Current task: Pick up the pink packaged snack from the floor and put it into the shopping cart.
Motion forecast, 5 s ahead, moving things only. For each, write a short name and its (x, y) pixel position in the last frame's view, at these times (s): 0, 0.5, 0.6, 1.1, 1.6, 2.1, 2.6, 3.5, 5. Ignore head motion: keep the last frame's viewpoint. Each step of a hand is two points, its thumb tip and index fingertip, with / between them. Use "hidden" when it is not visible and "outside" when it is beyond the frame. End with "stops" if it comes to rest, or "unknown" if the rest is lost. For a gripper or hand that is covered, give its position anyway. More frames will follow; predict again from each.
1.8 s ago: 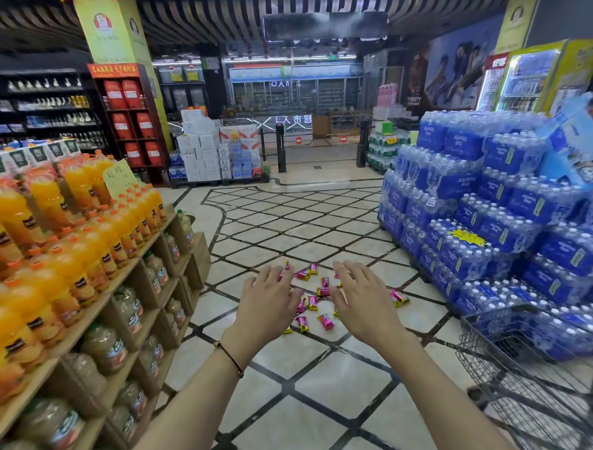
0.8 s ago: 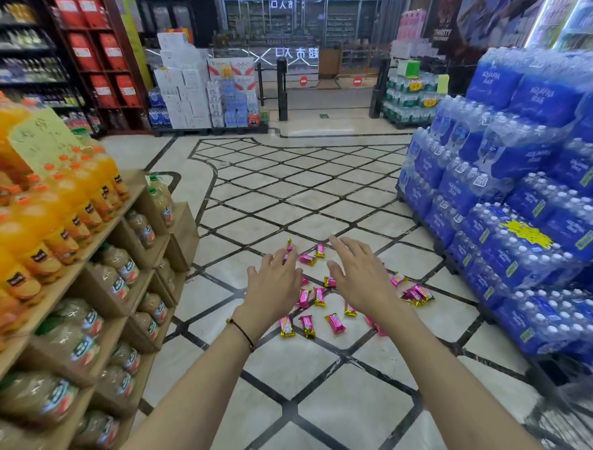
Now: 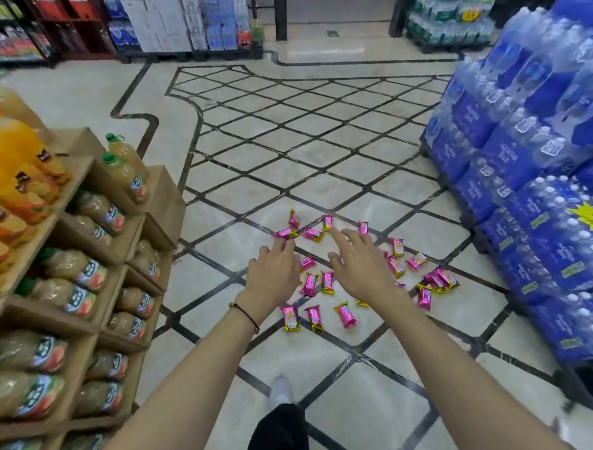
pink and gold snack packet: (290, 318) (290, 318) (290, 318) (290, 318) (290, 318) (289, 316) (287, 295) (271, 186) outside
pink and gold snack packet: (314, 318) (314, 318) (314, 318) (314, 318) (314, 318) (313, 317) (317, 296) (331, 177) outside
left hand: (296, 254)/(290, 247) (287, 239)/(286, 229) (288, 246)/(287, 238) (294, 286)/(291, 282) (297, 315)/(292, 306) (296, 318)/(292, 305) (293, 297)/(292, 284) (281, 185)/(277, 166) outside
right hand: (334, 251)/(334, 231) (316, 230)/(316, 219) (315, 235)/(315, 223) (318, 287)/(316, 276) (313, 317)/(313, 308) (312, 320)/(312, 307) (314, 297)/(316, 288) (328, 177)/(337, 159) outside

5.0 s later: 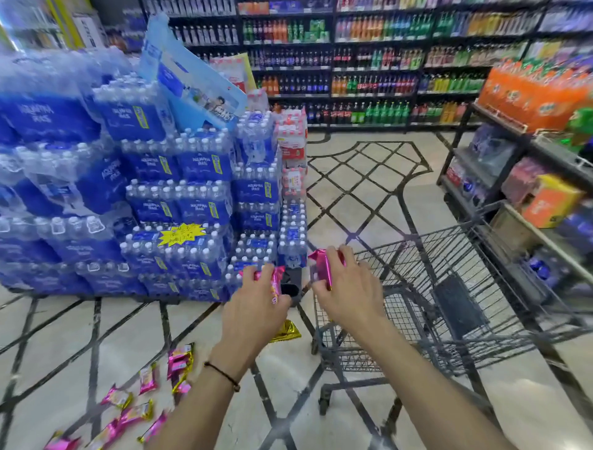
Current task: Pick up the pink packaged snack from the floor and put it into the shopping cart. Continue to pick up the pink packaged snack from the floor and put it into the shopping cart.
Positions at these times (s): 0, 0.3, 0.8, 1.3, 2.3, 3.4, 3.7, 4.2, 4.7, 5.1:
pink and gold snack packet: (270, 299) (310, 264) (328, 253) (335, 286) (339, 289) (340, 276) (340, 276) hidden hidden hidden
pink and gold snack packet: (327, 278) (356, 269) (360, 262) (357, 294) (353, 298) (365, 245) hidden hidden hidden hidden
left hand: (282, 291)/(273, 265) (320, 269)/(311, 247) (337, 267)/(333, 250) (341, 293)/(337, 281) (339, 291)/(333, 284) (289, 191)/(275, 189) (231, 222)/(213, 219) (43, 407)/(7, 409) outside outside
right hand: (320, 279)/(329, 251) (352, 269)/(360, 247) (354, 261)/(360, 246) (355, 292)/(356, 280) (354, 289)/(355, 281) (308, 180)/(305, 169) (252, 202)/(247, 189) (96, 353)/(86, 332) outside (24, 449)/(8, 439)

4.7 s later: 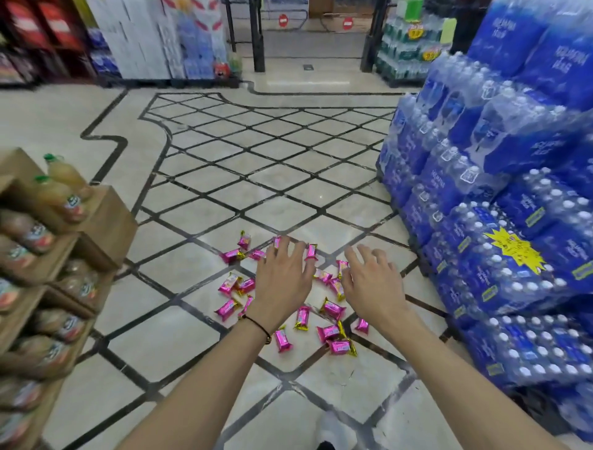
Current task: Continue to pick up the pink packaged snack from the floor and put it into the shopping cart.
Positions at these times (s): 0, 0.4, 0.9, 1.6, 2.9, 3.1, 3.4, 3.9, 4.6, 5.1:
pink and gold snack packet: (282, 340) (282, 340) (282, 340) (282, 340) (295, 304) (296, 275) (297, 228) (306, 175) (381, 161) (522, 261)
pink and gold snack packet: (342, 347) (342, 347) (342, 347) (342, 347) (324, 308) (323, 282) (334, 241) (368, 179) (441, 186) outside
left hand: (305, 255)/(297, 252) (300, 256)/(291, 251) (297, 292)/(291, 285) (288, 335)/(280, 324) (296, 303)/(297, 288) (299, 274)/(301, 259) (300, 230)/(301, 214) (311, 174)/(311, 154) (388, 166)/(396, 144) (532, 266)/(562, 244)
right hand: (345, 272)/(349, 251) (340, 256)/(341, 243) (339, 287)/(339, 277) (333, 349)/(330, 333) (318, 305)/(328, 302) (316, 273)/(329, 275) (329, 227)/(345, 231) (362, 159)/(381, 164) (438, 157)/(465, 172) outside

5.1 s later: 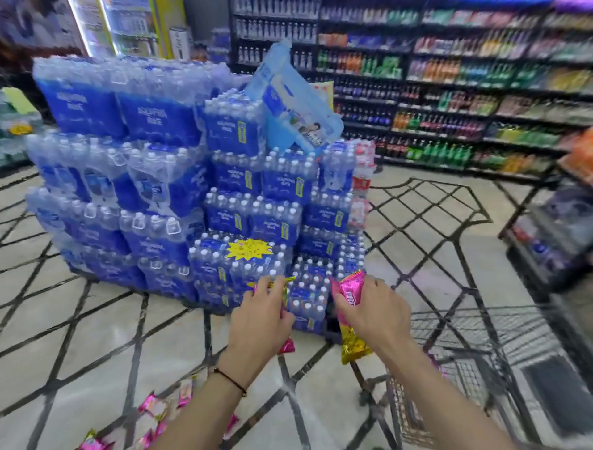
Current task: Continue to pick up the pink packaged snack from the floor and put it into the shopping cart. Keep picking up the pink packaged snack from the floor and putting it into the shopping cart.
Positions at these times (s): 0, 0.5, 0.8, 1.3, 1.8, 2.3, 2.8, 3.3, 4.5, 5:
pink and gold snack packet: (278, 313) (478, 335) (544, 352) (528, 333) (501, 332) (467, 361) (453, 372) (456, 368) (479, 370) (479, 370)
pink and gold snack packet: (351, 313) (561, 362) outside (583, 347) (541, 340) (497, 370) (473, 377) (477, 371) (503, 375) (503, 375)
left hand: (286, 312)/(282, 279) (486, 334)/(479, 300) (538, 351)/(527, 316) (525, 331)/(512, 310) (503, 334)/(491, 315) (468, 360)/(459, 345) (457, 375)/(448, 357) (460, 368)/(451, 357) (511, 307)/(489, 291) (490, 320)/(461, 296)
right hand: (333, 285)/(361, 291) (547, 330)/(576, 340) outside (563, 323)/(583, 331) (527, 322)/(548, 327) (486, 357)/(503, 354) (465, 366)/(480, 364) (474, 360)/(485, 362) (554, 298)/(549, 282) (518, 299)/(506, 274)

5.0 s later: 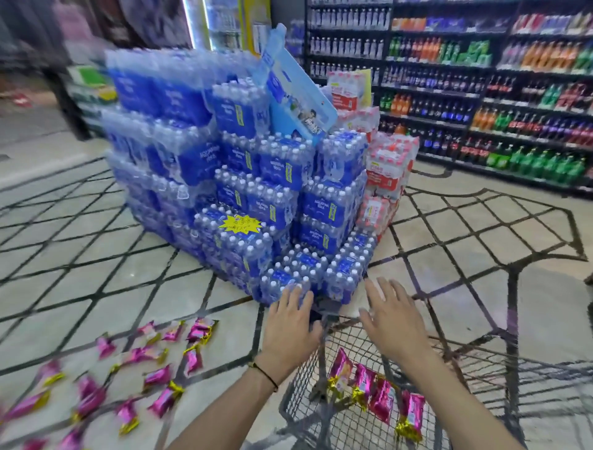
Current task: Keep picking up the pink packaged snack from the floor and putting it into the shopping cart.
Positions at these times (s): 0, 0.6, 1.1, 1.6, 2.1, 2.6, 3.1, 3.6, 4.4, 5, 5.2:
pink and gold snack packet: (127, 416) (127, 416) (127, 416) (127, 416) (127, 416) (127, 416) (127, 416) (124, 415) (80, 373) outside outside
pink and gold snack packet: (166, 400) (166, 400) (166, 400) (166, 400) (166, 400) (166, 400) (166, 400) (162, 403) (117, 358) (12, 256) outside
left hand: (319, 319)/(309, 289) (131, 419)/(112, 397) outside outside (17, 325)/(6, 321) (77, 371)/(71, 371) (125, 411)/(118, 406) (132, 415)/(123, 407) (86, 372)/(75, 364) outside outside
right hand: (362, 307)/(368, 280) (199, 366)/(195, 335) (25, 407)/(20, 379) (22, 349)/(21, 330) (70, 309)/(66, 300) (122, 357)/(116, 350) (157, 406)/(145, 398) (168, 406)/(156, 398) (113, 362)/(122, 352) (2, 260)/(23, 253) outside

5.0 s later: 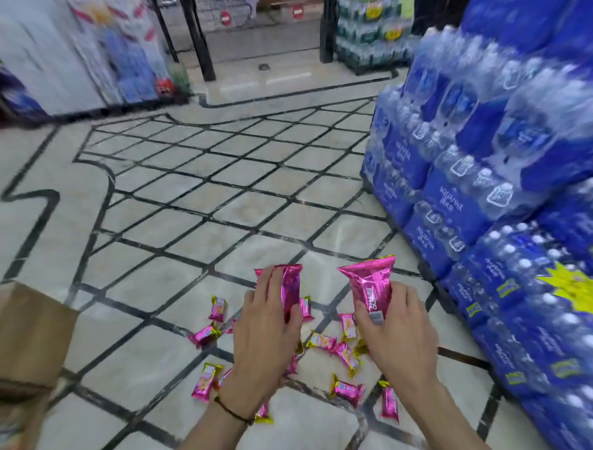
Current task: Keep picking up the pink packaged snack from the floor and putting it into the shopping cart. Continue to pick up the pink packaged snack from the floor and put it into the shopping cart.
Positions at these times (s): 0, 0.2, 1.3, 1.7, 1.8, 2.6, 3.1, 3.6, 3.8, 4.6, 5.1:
pink and gold snack packet: (284, 299) (265, 271) outside hidden hidden hidden hidden outside outside outside hidden
pink and gold snack packet: (371, 297) (378, 265) hidden hidden hidden hidden hidden outside outside outside hidden
left hand: (297, 303)/(282, 266) (283, 278)/(261, 230) outside unknown
right hand: (360, 300)/(387, 299) (366, 264)/(403, 262) unknown

